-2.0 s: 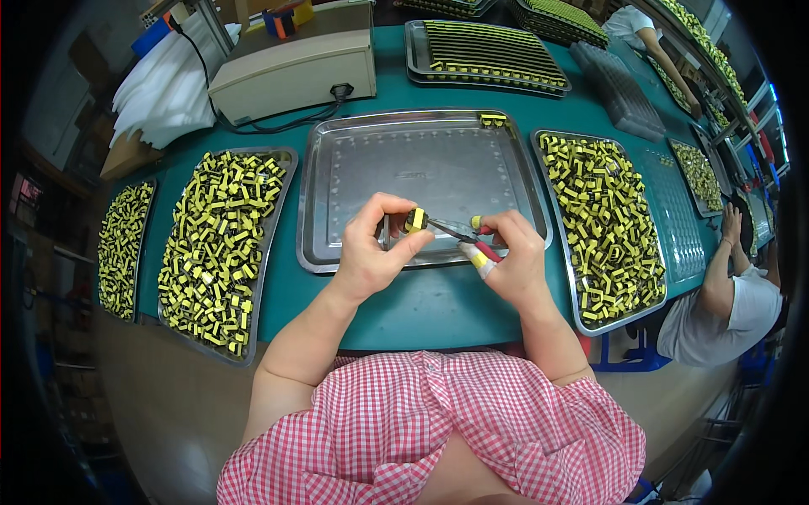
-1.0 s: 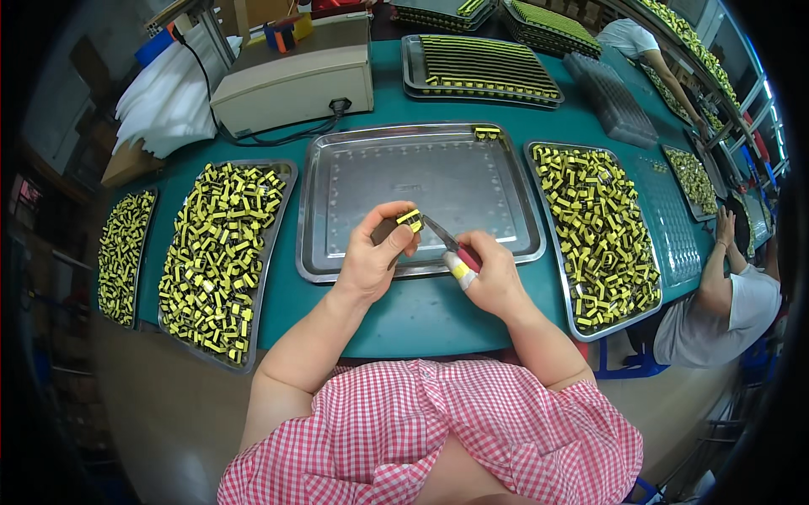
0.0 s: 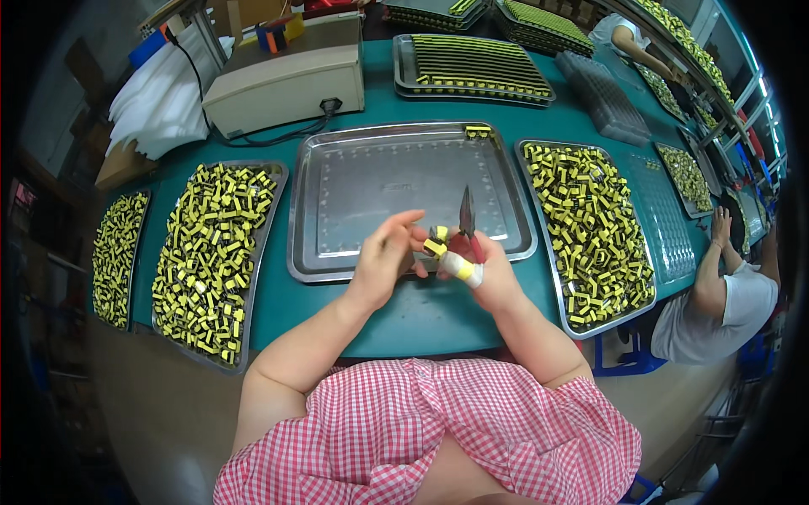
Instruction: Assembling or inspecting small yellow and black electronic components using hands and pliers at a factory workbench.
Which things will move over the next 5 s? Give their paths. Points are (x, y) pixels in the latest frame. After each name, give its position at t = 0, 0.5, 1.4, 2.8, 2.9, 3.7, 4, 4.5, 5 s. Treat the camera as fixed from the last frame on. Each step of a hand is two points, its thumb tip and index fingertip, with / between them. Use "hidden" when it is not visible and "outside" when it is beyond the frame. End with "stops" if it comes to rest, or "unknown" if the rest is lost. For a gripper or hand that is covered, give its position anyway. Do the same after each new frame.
red-handled needle-nose pliers: (469, 230) (445, 287) (433, 291) (423, 284) (423, 284) (460, 224) (466, 218) (447, 243) (441, 247)
yellow and black component: (434, 249) (423, 265) (418, 267) (414, 262) (414, 262) (434, 236) (416, 230) (394, 221) (392, 221)
small flat brown plate: (418, 258) (401, 260) (410, 270) hidden hidden (404, 244) (390, 238) (367, 233) (362, 239)
left hand: (407, 233)/(422, 216) (370, 216)/(427, 231) (394, 234)/(433, 238) (413, 226)/(436, 242) (413, 226)/(435, 242) (428, 254)/(428, 225) (422, 242)/(420, 220) (405, 235)/(390, 213) (404, 233)/(382, 216)
right hand: (442, 255)/(439, 237) (441, 278)/(437, 256) (441, 282)/(433, 262) (431, 282)/(428, 257) (431, 281)/(429, 257) (456, 233)/(434, 230) (458, 226)/(440, 224) (438, 255)/(453, 239) (437, 260)/(451, 239)

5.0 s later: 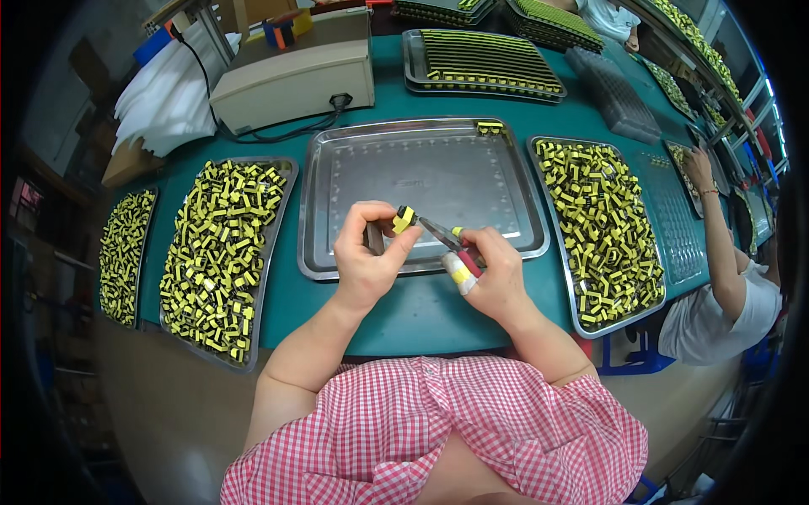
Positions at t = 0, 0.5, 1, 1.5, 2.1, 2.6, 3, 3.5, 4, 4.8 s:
red-handled needle-nose pliers: (454, 245) (454, 245) (457, 245) (465, 242) (455, 244) (455, 245) (461, 245) (470, 232) (456, 241) (455, 245)
small flat brown plate: (374, 237) (375, 240) (376, 243) (380, 243) (377, 240) (380, 243) (388, 249) (382, 228) stops
right hand: (450, 259)/(464, 237) (448, 259)/(463, 238) (451, 260)/(466, 239) (464, 253)/(475, 233) (451, 258)/(462, 236) (452, 260)/(465, 239) (459, 258)/(473, 240) (466, 245)/(479, 230) (455, 255)/(470, 237) (454, 258)/(470, 236)

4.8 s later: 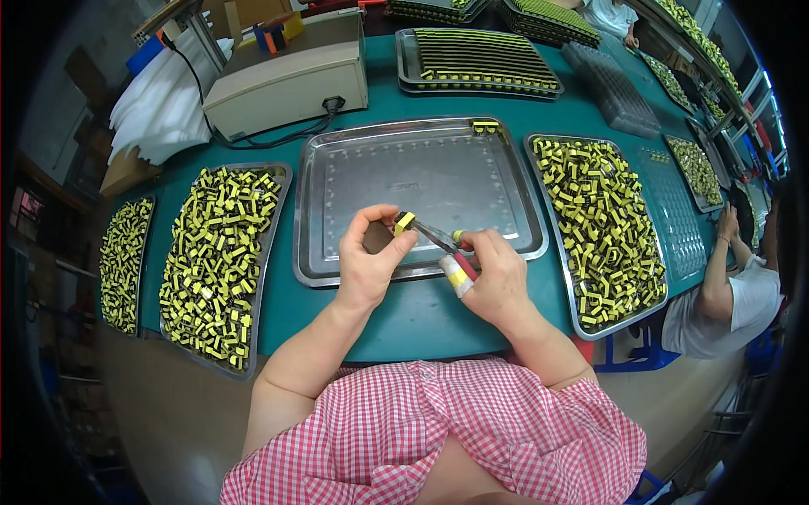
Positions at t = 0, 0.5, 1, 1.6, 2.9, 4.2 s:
left hand: (414, 237)/(398, 214) (416, 240)/(401, 218) (420, 242)/(399, 219) (411, 231)/(396, 213) (401, 224)/(405, 213) unknown

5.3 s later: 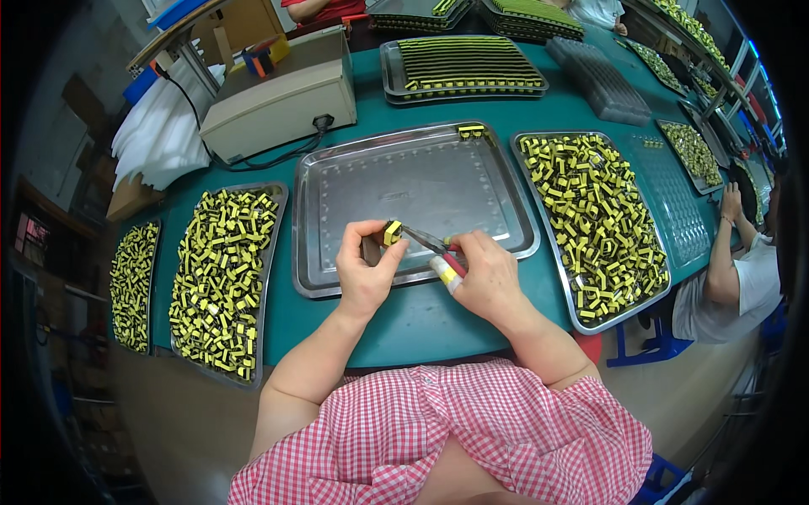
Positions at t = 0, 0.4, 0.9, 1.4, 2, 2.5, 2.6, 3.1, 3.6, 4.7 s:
red-handled needle-nose pliers: (441, 250) (436, 244) (440, 234) (435, 239) (430, 243) (442, 238) (441, 239) (445, 233) (462, 221) (447, 235)
yellow and black component: (392, 232) (387, 224) (431, 142) (438, 133) (442, 132) (451, 133) stops
yellow and black component: hidden hidden hidden hidden hidden hidden hidden (519, 163) (430, 218) (426, 253)
small flat brown plate: (370, 250) (367, 239) hidden hidden hidden hidden hidden hidden (406, 228) (393, 259)
left hand: (403, 243)/(386, 227) (395, 231)/(379, 214) (432, 146)/(425, 135) (437, 139)/(434, 128) (442, 138)/(441, 127) (520, 175)/(520, 160) (526, 181)/(523, 163) (524, 177)/(515, 159) (434, 227)/(425, 220) (422, 265)/(425, 240)
right hand: (440, 265)/(455, 243) (441, 262)/(454, 241) (441, 248)/(459, 228) (435, 254)/(455, 236) (432, 258)/(450, 237) (441, 251)/(465, 226) (439, 252)/(463, 227) (443, 248)/(464, 226) (450, 237)/(467, 213) (447, 248)/(427, 246)

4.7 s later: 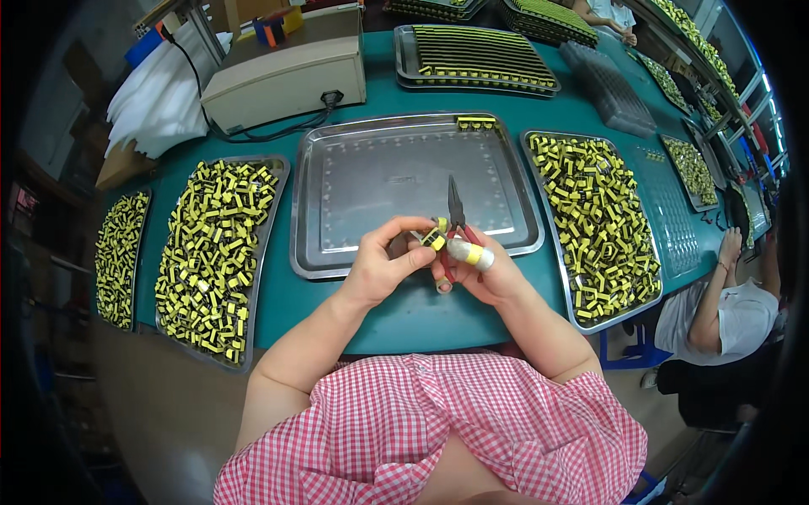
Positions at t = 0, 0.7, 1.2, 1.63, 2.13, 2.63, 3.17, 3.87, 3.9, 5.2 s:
red-handled needle-nose pliers: (456, 223) (453, 241) stops
yellow and black component: (435, 240) (395, 222) (396, 224) (397, 224) (398, 227) (401, 231) (399, 227) (398, 226) (398, 226) (404, 223)
small flat brown plate: (401, 244) (369, 234) (369, 236) (369, 237) (370, 240) (375, 246) (374, 240) stops
left hand: (430, 252)/(434, 226) (402, 235)/(396, 211) (402, 237)/(396, 213) (402, 237)/(396, 214) (404, 238)/(397, 217) (406, 243)/(401, 222) (407, 238)/(398, 219) (405, 238)/(397, 217) (405, 238)/(397, 217) (407, 233)/(407, 211)
right hand: (457, 236)/(435, 233) (448, 252)/(462, 232) (450, 254)/(463, 232) (451, 254)/(464, 230) (452, 253)/(465, 231) (461, 250)/(471, 230) (456, 247)/(465, 225) (448, 251)/(463, 227) (448, 251)/(463, 228) (458, 245)/(469, 225)

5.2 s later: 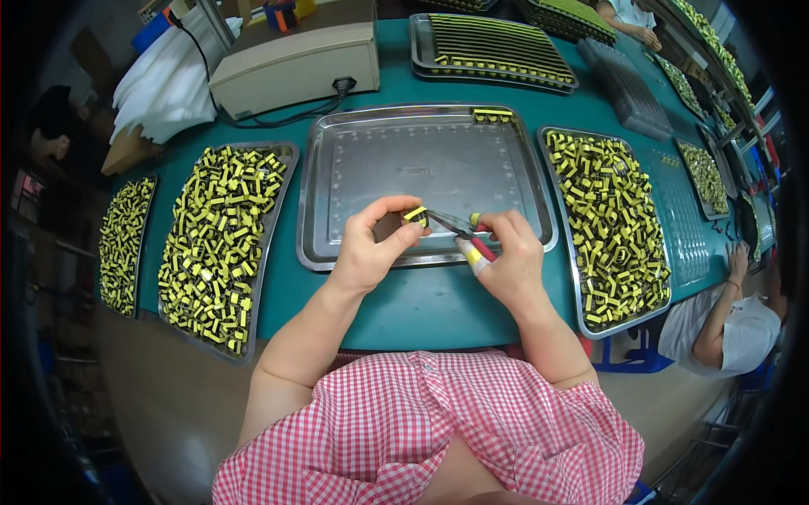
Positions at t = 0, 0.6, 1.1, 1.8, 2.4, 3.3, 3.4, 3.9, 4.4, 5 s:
red-handled needle-nose pliers: (466, 234) (464, 234) (465, 235) (463, 233) (472, 227) (471, 213) (472, 215) stops
yellow and black component: (416, 217) (414, 217) (414, 218) (412, 214) (434, 225) (442, 230) (445, 232) (443, 233) (442, 230) (446, 237)
small flat brown plate: (387, 227) (386, 228) (385, 231) (384, 226) (403, 234) (411, 235) (414, 234) (411, 236) (406, 234) (415, 240)
left hand: (418, 228)/(420, 204) (421, 233)/(416, 206) (423, 233)/(415, 207) (421, 230)/(412, 206) (432, 236)/(432, 210) (435, 246)/(436, 221) (436, 245)/(437, 219) (437, 247)/(441, 221) (434, 244)/(436, 218) (438, 250)/(446, 225)
right hand: (470, 242)/(482, 222) (463, 246)/(481, 224) (471, 246)/(484, 227) (470, 241)/(480, 222) (461, 242)/(455, 233) (465, 228)/(447, 231) (468, 226)/(447, 233) (471, 228)/(444, 234) (477, 224)/(446, 230) (468, 230)/(447, 234)

